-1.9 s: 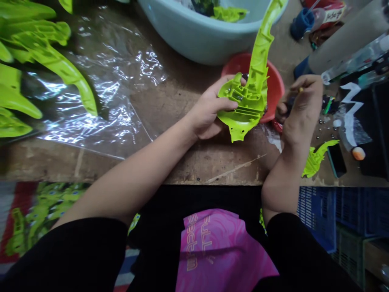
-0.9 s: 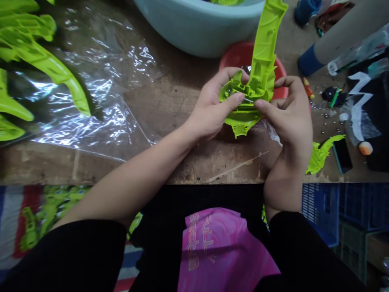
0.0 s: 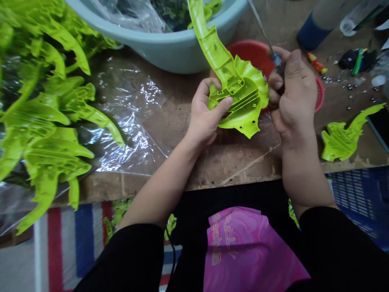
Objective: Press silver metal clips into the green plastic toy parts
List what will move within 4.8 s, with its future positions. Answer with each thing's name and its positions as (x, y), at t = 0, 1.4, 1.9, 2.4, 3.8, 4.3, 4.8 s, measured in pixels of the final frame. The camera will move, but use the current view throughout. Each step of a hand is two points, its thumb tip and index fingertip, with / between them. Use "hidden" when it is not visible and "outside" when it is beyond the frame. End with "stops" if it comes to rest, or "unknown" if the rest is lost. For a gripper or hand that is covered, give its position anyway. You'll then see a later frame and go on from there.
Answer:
green plastic toy part: (236, 88) (359, 62) hidden hidden hidden hidden hidden
green plastic toy part: (210, 11) (210, 11) (210, 11) (210, 11) (249, 82) (215, 84) (225, 85)
blue-handled screwdriver: (269, 45) hidden hidden outside hidden (254, 98) (269, 103)
left hand: (236, 92)/(218, 91) (251, 121)/(246, 124) (257, 149)/(237, 142) (255, 149)/(239, 146) (213, 92)/(231, 76) (208, 95)/(210, 66) (228, 99)/(213, 81)
right hand: (297, 51)/(264, 55) (353, 87)/(373, 102) unknown

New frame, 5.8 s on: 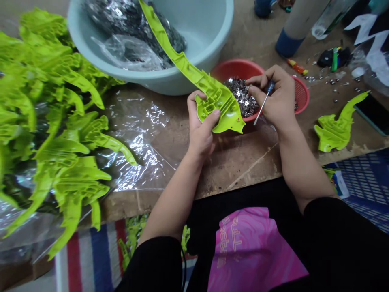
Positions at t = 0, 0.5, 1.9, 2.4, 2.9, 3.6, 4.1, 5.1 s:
green plastic toy part: (216, 99) (211, 95) (216, 104) (219, 100) (228, 114) (235, 143) (236, 120) (227, 105)
blue-handled screwdriver: (267, 96) (259, 116) (285, 94) (261, 128) (262, 131) (255, 126) (302, 109) (236, 111)
silver metal clip: (248, 87) (229, 114) hidden (218, 109) hidden hidden hidden hidden
left hand: (223, 110)/(203, 101) (234, 123)/(211, 111) (211, 105)/(212, 97) (229, 123)/(214, 97) (227, 129)/(229, 103) (223, 140)/(241, 121) (228, 127)/(227, 109) (232, 118)/(216, 102)
right hand: (243, 86)/(257, 88) (224, 112)/(250, 110) (274, 96)/(281, 94) (229, 120)/(245, 119) (229, 139)/(250, 133) (239, 124)/(247, 130) (285, 86)/(261, 100) (236, 113)/(242, 112)

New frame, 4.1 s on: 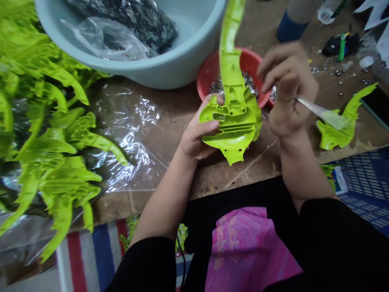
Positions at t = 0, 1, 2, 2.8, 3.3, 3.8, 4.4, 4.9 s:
green plastic toy part: (233, 116) (223, 98) (226, 96) (239, 116) outside hidden hidden hidden
blue-handled screwdriver: (307, 104) (231, 106) (283, 66) (286, 103) (360, 148) outside (370, 125) hidden
black smartphone: (376, 105) (376, 105) (376, 105) (376, 105) (376, 105) (376, 105) (376, 105) outside
left hand: (222, 124)/(221, 104) (226, 115)/(209, 96) (225, 113)/(208, 104) (228, 122)/(220, 109) (248, 140)/(250, 137) (220, 174)/(226, 170) (139, 189)/(134, 177) (147, 187)/(133, 171)
right hand: (288, 75)/(259, 93) (231, 109)/(239, 107) (258, 73)/(253, 81) (258, 109)/(278, 100) outside outside (367, 122)/(376, 118) outside/(386, 103)

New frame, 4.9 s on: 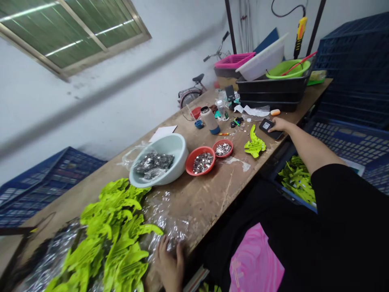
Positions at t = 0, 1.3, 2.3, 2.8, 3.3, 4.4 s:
black smartphone: (270, 128) (263, 132) (261, 126) (261, 126) (261, 126) (273, 124)
left hand: (178, 244)/(168, 238) (183, 245)/(168, 240) (184, 242)/(180, 235) (184, 242)/(180, 235) (185, 241)/(180, 235) (183, 242)/(183, 236)
right hand: (265, 120)/(268, 122) (268, 124)/(259, 125) (270, 123)/(255, 127) (267, 124)/(255, 127) (267, 125)/(256, 127) (265, 130)/(269, 128)

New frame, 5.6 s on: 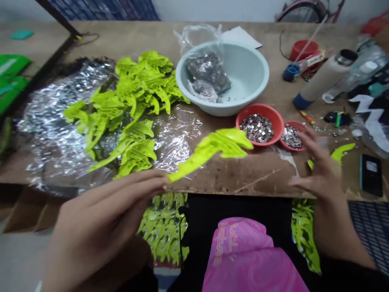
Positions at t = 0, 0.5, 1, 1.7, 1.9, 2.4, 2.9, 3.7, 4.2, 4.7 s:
green plastic toy part: (218, 144) (213, 133) (224, 130) (238, 127) (241, 131) (241, 132) (241, 132) (242, 126) (245, 130) (250, 142)
blue-handled screwdriver: hidden (257, 173) (260, 154) (262, 135) (260, 139) (261, 140) (260, 142) (316, 121) (317, 121) (289, 133)
silver metal clip: hidden hidden hidden (246, 132) (244, 132) (244, 133) (240, 135) (236, 124) (240, 126) hidden
small silver metal insert: hidden hidden hidden hidden hidden hidden hidden hidden (299, 120) (268, 124)
left hand: (151, 184)/(147, 164) (241, 166)/(220, 129) unknown
right hand: (292, 174)/(308, 142) (237, 163)/(227, 147) (255, 130)/(255, 128) (245, 134)/(252, 132) (245, 136)/(245, 134) (245, 138)/(247, 137) (245, 139)/(247, 139) (299, 124)/(309, 121) (297, 122)/(312, 120) (270, 124)/(286, 129)

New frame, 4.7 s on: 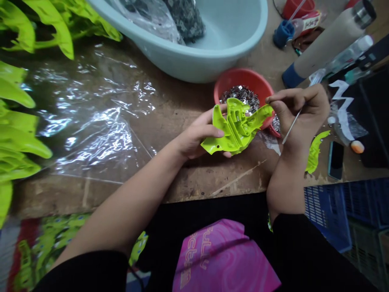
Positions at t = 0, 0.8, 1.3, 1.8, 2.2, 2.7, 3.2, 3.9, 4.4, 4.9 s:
green plastic toy part: (236, 127) (233, 129) (233, 128) (233, 128) (238, 126) (233, 116) (228, 108) (233, 109) (229, 108) (239, 110)
blue-handled screwdriver: (297, 117) (268, 123) (267, 126) (267, 122) (285, 113) (287, 96) (228, 114) (232, 120) (264, 98) (306, 105)
small silver metal insert: (267, 101) (242, 112) (241, 112) (241, 112) hidden hidden hidden hidden hidden hidden
left hand: (225, 139)/(241, 107) (221, 139)/(240, 108) (223, 139)/(240, 108) (227, 144)/(240, 109) (225, 134)/(236, 107) (227, 123)/(228, 104) (229, 113)/(220, 100) (231, 115)/(220, 109) (230, 113)/(212, 106) (226, 119)/(216, 107)
right hand: (272, 101)/(292, 111) (245, 114)/(257, 127) (243, 113)/(257, 128) (244, 113)/(256, 127) (247, 104)/(257, 92) (270, 101)/(272, 79) (237, 123)/(227, 115) (231, 126)/(245, 96) (255, 99)/(249, 103) (288, 79)/(269, 68)

